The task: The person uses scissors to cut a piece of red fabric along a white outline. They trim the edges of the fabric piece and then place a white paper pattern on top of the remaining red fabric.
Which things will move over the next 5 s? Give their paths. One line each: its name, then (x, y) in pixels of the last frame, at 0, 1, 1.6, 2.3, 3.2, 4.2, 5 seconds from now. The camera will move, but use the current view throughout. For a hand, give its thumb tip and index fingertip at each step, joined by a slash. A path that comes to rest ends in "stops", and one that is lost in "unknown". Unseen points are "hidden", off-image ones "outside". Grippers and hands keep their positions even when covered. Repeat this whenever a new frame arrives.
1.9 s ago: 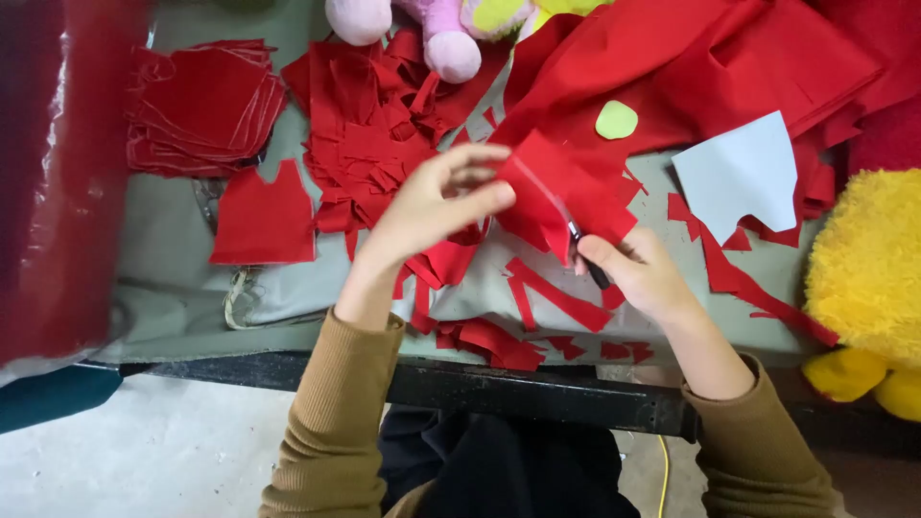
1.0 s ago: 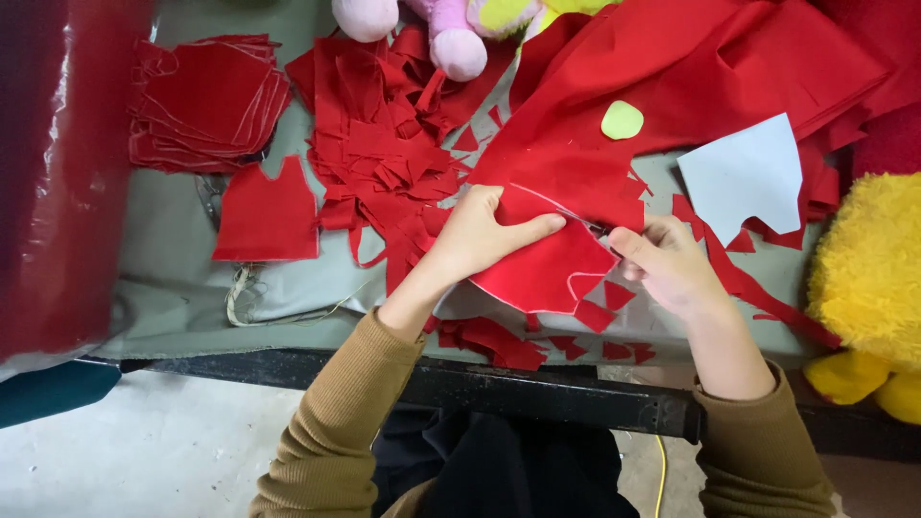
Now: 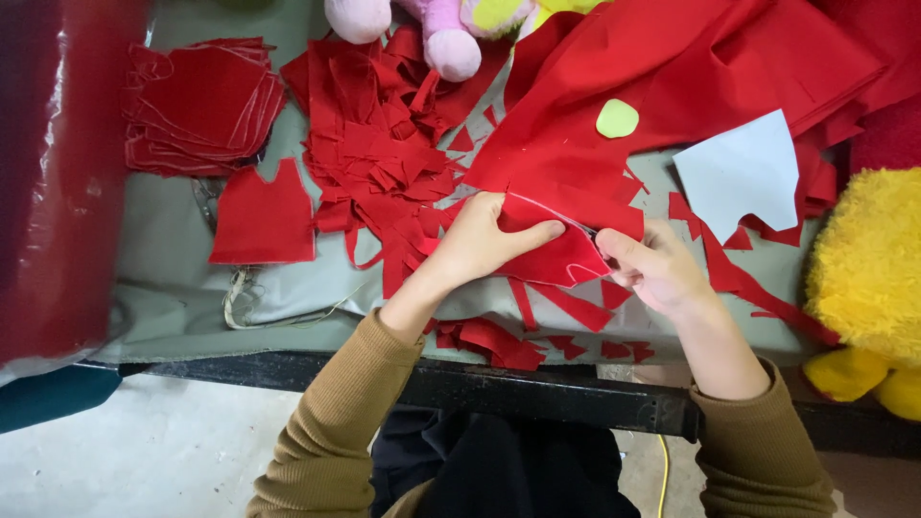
black-handled thread snips: (591, 233) (593, 230) (583, 239) (581, 243) (571, 248) (569, 245) (563, 249)
left hand: (563, 227)/(559, 204) (550, 216)/(527, 159) (558, 235)/(576, 188) (557, 245)/(576, 193) (571, 260)/(590, 212) (572, 261)/(590, 212) (574, 273)/(598, 223)
right hand: (593, 232)/(599, 256) (604, 239)/(615, 262) (597, 246)/(601, 262) (585, 247)/(591, 258) (588, 256)/(595, 266) stops

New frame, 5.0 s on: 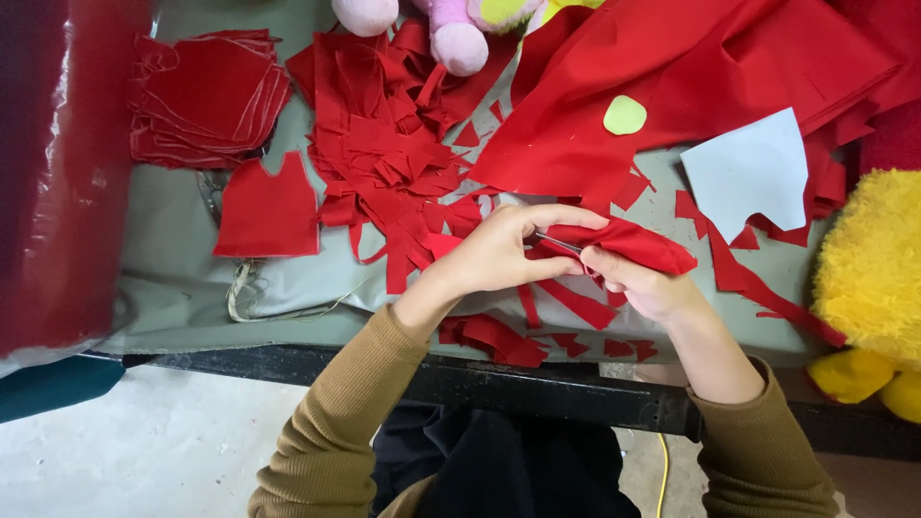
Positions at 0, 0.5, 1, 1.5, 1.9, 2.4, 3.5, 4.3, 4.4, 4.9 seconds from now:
black-handled thread snips: (568, 246) (675, 177) (668, 188) (613, 213) (616, 194) (578, 218) stops
red fabric piece with white outline: (557, 245) (563, 231) (559, 212) (539, 217) (531, 248) stops
left hand: (579, 270)/(605, 219) (559, 221)/(543, 127) (526, 180)/(534, 145) (555, 198)/(546, 162) (549, 205)/(544, 198) (551, 212)/(548, 209) (552, 209)/(546, 204) stops
right hand: (588, 257)/(591, 263) (703, 178)/(652, 205) (620, 217)/(650, 209) (584, 258)/(608, 236) (616, 210)/(612, 232) (595, 224)/(580, 246) stops

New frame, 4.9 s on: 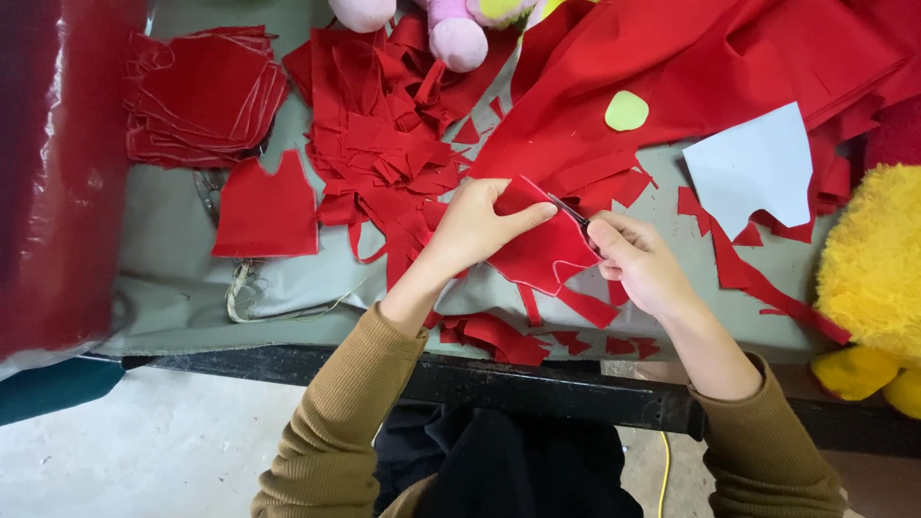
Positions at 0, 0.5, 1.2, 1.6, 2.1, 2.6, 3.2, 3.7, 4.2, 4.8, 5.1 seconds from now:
black-handled thread snips: (577, 220) (631, 193) (660, 185) (671, 182) (677, 180) (704, 173) (653, 199) (626, 190) (566, 243) (573, 248) (574, 246)
red fabric piece with white outline: (537, 242) (533, 221) (564, 194) (571, 190) (578, 189) (601, 184) (584, 260) (502, 181) (490, 173) (504, 177) (504, 180)
left hand: (553, 207)/(544, 201) (544, 190)/(540, 187) (481, 127)/(527, 154) (484, 137)/(527, 156) (530, 178)/(539, 161) (527, 175)/(541, 147) (573, 285)/(572, 268) (533, 179)/(519, 171) (534, 179)/(512, 154) (561, 180)/(568, 155) (564, 185)/(568, 152)
right hand: (589, 222)/(582, 251) (643, 201)/(615, 221) (674, 189)/(636, 196) (692, 182)/(648, 185) (699, 184)/(656, 184) (729, 182)/(677, 181) (679, 202)/(637, 216) (644, 199)/(611, 197) (565, 258)/(550, 240) (575, 252)/(557, 244) (577, 248)/(559, 246)

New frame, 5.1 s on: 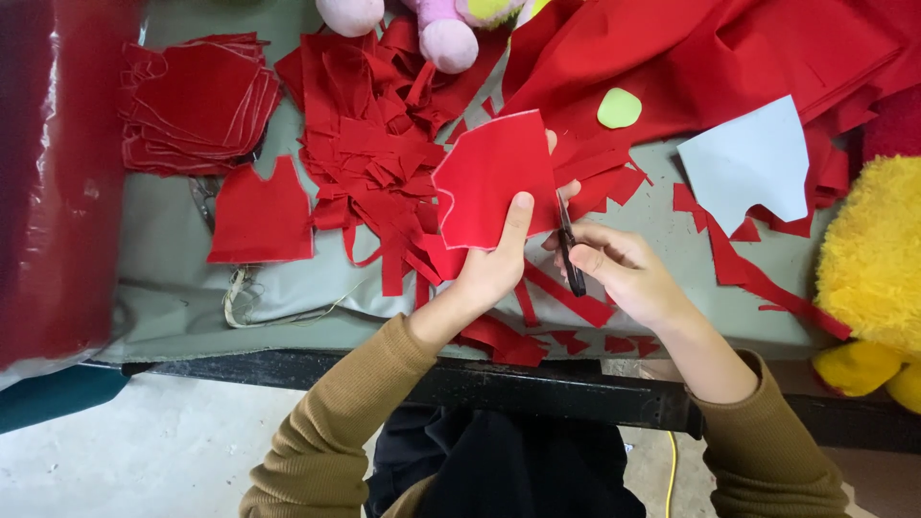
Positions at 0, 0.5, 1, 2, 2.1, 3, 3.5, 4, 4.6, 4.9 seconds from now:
left hand: (553, 183)/(557, 151) (545, 198)/(551, 166) (531, 200)/(558, 170) (549, 194)/(535, 171) (550, 194)/(537, 172) (544, 202)/(534, 174) (548, 199)/(526, 172) (535, 195)/(506, 167) (542, 199)/(514, 160) (547, 204)/(522, 161)

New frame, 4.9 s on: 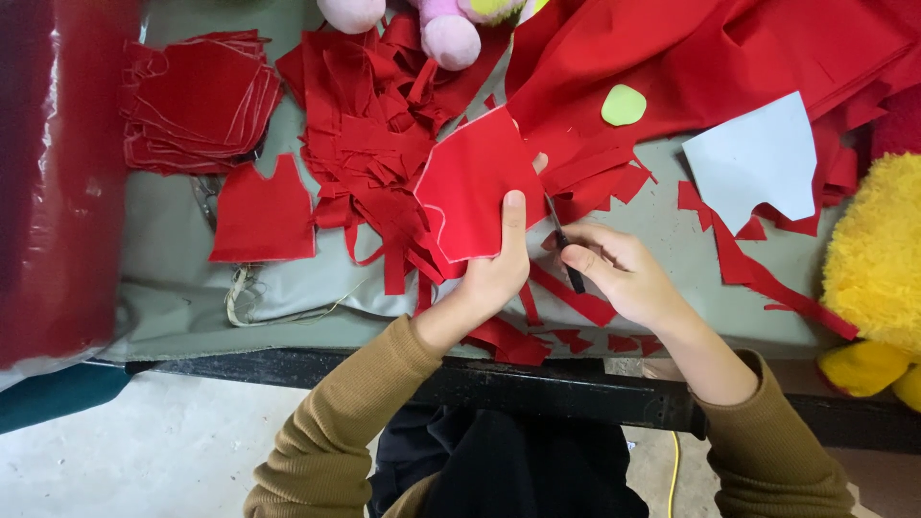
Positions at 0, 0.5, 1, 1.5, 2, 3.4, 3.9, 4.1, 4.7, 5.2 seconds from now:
black-handled thread snips: (563, 243) (563, 244) (571, 238) (567, 225) (586, 213) (579, 219) (579, 218) (583, 216) (636, 197) (640, 201)
red fabric piece with white outline: (479, 184) (480, 185) (488, 184) (490, 190) (500, 179) (510, 182) (511, 182) (513, 184) (532, 187) (534, 184)
left hand: (549, 203)/(525, 159) (556, 207)/(535, 157) (560, 210)/(547, 154) (566, 214)/(563, 157) (548, 203)/(514, 179) (570, 205)/(535, 186) (572, 206)/(539, 187) (575, 208)/(546, 188) (589, 230)/(564, 194) (586, 230)/(569, 189)
right hand: (562, 249)/(547, 242) (567, 253)/(551, 242) (574, 241)/(549, 245) (578, 242)/(553, 237) (593, 225)/(567, 223) (585, 234)/(563, 236) (584, 233)/(564, 237) (590, 230)/(568, 234) (608, 214)/(599, 203) (604, 213)/(599, 213)

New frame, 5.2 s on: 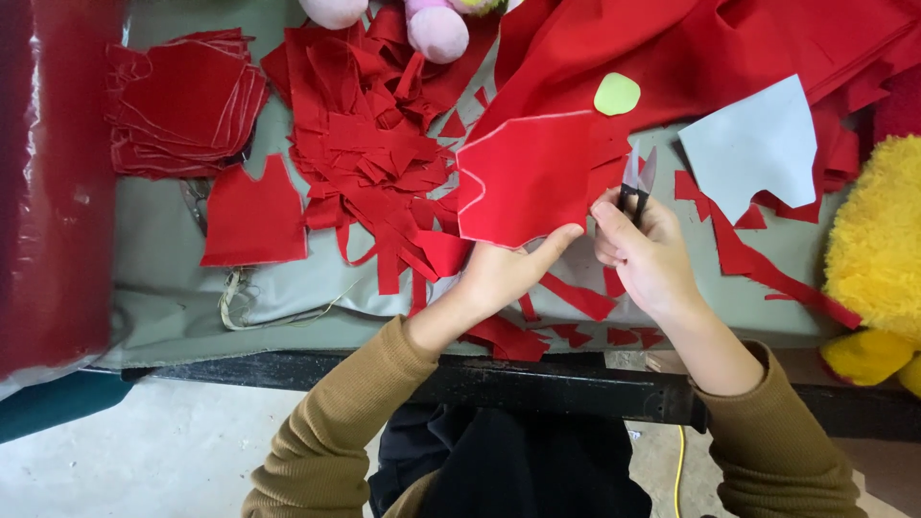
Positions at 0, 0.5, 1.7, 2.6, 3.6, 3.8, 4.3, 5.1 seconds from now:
black-handled thread snips: (635, 193) (630, 194) (574, 213) (575, 212) (584, 214) (590, 211) (644, 187) (639, 201)
red fabric piece with white outline: (525, 178) (516, 175) (491, 178) (505, 182) (507, 180) (507, 183) (528, 197) (520, 209)
left hand: (579, 224)/(561, 182) (570, 218)/(550, 178) (546, 205)/(514, 169) (564, 214)/(536, 176) (564, 215)/(536, 179) (564, 217)/(542, 182) (575, 246)/(576, 219) (570, 218)/(558, 193)
right hand: (597, 206)/(593, 205) (595, 205)/(589, 209) (579, 221)/(558, 229) (582, 219)/(572, 243) (589, 218)/(564, 233) (597, 214)/(570, 227) (618, 198)/(601, 190) (592, 210)/(588, 210)

